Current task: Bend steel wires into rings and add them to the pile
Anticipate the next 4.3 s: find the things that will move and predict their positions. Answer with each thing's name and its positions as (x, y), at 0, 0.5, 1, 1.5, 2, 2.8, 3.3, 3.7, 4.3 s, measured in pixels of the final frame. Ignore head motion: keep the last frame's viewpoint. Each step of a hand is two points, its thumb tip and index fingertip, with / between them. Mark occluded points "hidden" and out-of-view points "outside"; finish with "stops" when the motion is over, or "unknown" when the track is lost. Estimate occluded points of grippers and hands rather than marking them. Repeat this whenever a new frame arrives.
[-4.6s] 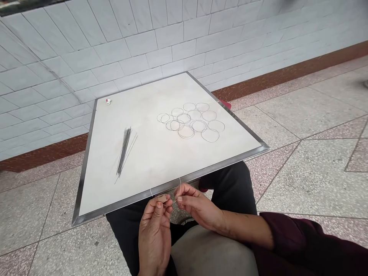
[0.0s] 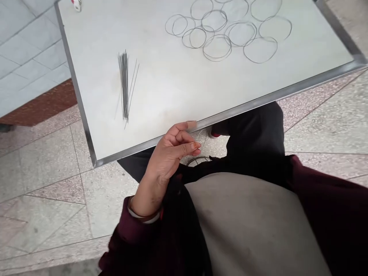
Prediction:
thin steel wire ring: (213, 147) (212, 145) (216, 143) (227, 158) (227, 154) (224, 155) (206, 145) (195, 129) (200, 126)
left hand: (199, 145)/(197, 125) (199, 144)/(196, 125) (200, 144)/(193, 119) (216, 152)/(210, 129) (217, 154)/(203, 127) (221, 169)/(192, 126) (202, 158)/(170, 123) (182, 144)/(161, 122) (186, 138)/(168, 121)

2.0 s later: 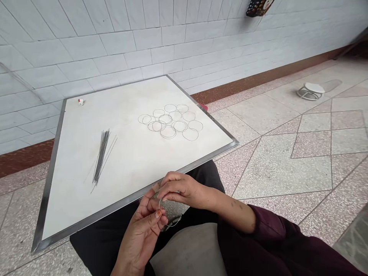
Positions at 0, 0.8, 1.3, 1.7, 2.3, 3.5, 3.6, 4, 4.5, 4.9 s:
thin steel wire ring: (170, 210) (165, 211) (155, 204) (150, 192) (154, 189) (160, 190) (162, 193) (165, 194) (166, 194) (168, 194)
left hand: (162, 211)/(156, 189) (160, 223)/(146, 190) (148, 215)/(132, 189) (141, 205)/(127, 187) (145, 199)/(133, 186) (151, 201)/(139, 187) (153, 200)/(143, 186) (157, 202)/(147, 185) (158, 203)/(149, 186) (159, 202)/(152, 186)
right hand: (163, 202)/(158, 199) (163, 194)/(163, 196) (164, 191)/(166, 192) (163, 198)/(164, 197) (160, 209)/(159, 201) (169, 221)/(164, 169) (169, 233)/(167, 165) (163, 233)/(168, 165) (167, 231)/(167, 169) (169, 228)/(168, 168)

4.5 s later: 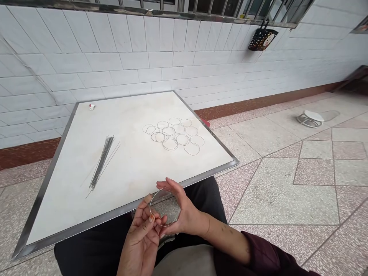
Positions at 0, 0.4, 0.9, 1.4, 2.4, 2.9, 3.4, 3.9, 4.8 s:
left hand: (155, 215)/(148, 197) (157, 214)/(150, 197) (159, 216)/(152, 198) (158, 215)/(154, 199) (155, 214)/(151, 199) (154, 211)/(149, 198) (154, 211)/(148, 196) (154, 212)/(146, 194) (155, 208)/(146, 194)
right hand: (161, 248)/(168, 180) (163, 245)/(169, 180) (163, 242)/(167, 183) (165, 247)/(172, 181) (164, 237)/(172, 179) (163, 237)/(171, 180) (164, 243)/(170, 180) (164, 248)/(169, 178) (159, 237)/(165, 180)

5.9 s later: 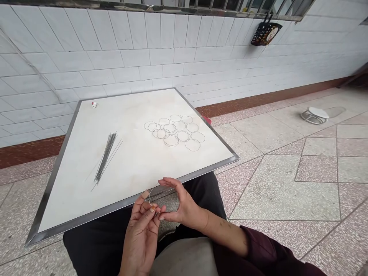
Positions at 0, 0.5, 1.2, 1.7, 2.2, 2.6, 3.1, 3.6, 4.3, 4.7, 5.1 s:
thin steel wire ring: (164, 199) (163, 199) (164, 199) (171, 219) (171, 218) (171, 221) (168, 217) (168, 215) (151, 200) (147, 197) (145, 202)
left hand: (155, 206)/(146, 192) (156, 206)/(146, 192) (154, 202)/(146, 189) (162, 216)/(159, 195) (160, 214)/(158, 197) (161, 219)/(160, 201) (160, 214)/(157, 197) (159, 213)/(159, 198) (126, 199)/(138, 194) (137, 205)/(144, 198) (147, 209)/(152, 204)
right hand: (159, 223)/(165, 180) (159, 219)/(165, 182) (168, 223)/(169, 175) (161, 215)/(158, 213) (161, 215)/(157, 215) (160, 217)/(159, 221) (160, 217)/(155, 213) (159, 213)/(158, 213) (164, 197)/(162, 196) (163, 197)/(159, 196) (158, 204)/(158, 204)

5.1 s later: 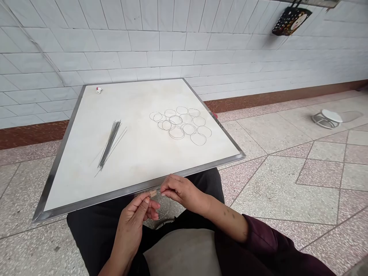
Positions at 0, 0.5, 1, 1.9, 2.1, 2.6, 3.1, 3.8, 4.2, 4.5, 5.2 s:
thin steel wire ring: (149, 192) (149, 193) (148, 193) (156, 203) (154, 205) (150, 204) (152, 193) (157, 198) (168, 205) (163, 197) (161, 192)
left hand: (150, 198)/(155, 193) (153, 199)/(158, 197) (153, 198)/(158, 199) (158, 208)/(148, 180) (166, 214)/(150, 180) (158, 211)/(148, 183) (150, 197)/(161, 204) (164, 208)/(169, 215) (164, 206)/(166, 210) (153, 198)/(152, 199) (153, 199)/(154, 200)
right hand: (162, 194)/(162, 194) (161, 198)/(161, 197) (162, 195)/(160, 197) (163, 189)/(165, 191) (160, 191)/(164, 192) (158, 194)/(163, 194) (163, 197)/(162, 198) (167, 207)/(161, 212) (163, 202)/(161, 204) (165, 227)/(159, 174) (152, 222)/(162, 169)

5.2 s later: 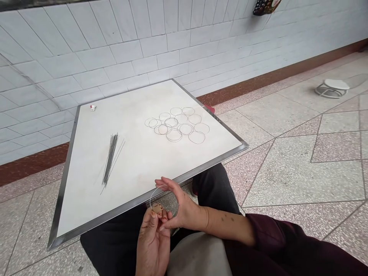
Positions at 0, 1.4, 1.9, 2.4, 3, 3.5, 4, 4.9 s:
thin steel wire ring: (164, 202) (165, 202) (167, 201) (163, 202) (161, 200) (158, 197) (162, 195) (154, 203)
left hand: (157, 211)/(158, 211) (158, 209)/(158, 209) (161, 210)/(162, 209) (156, 213)/(156, 212) (154, 209)/(154, 210) (151, 207)/(152, 206) (155, 209)/(159, 203) (156, 210)/(161, 206)
right hand: (159, 235)/(162, 178) (164, 236)/(165, 177) (167, 236)/(166, 177) (183, 178)/(172, 183) (172, 196)/(173, 196) (170, 196)/(171, 195) (171, 196)/(170, 192) (172, 198)/(161, 197)

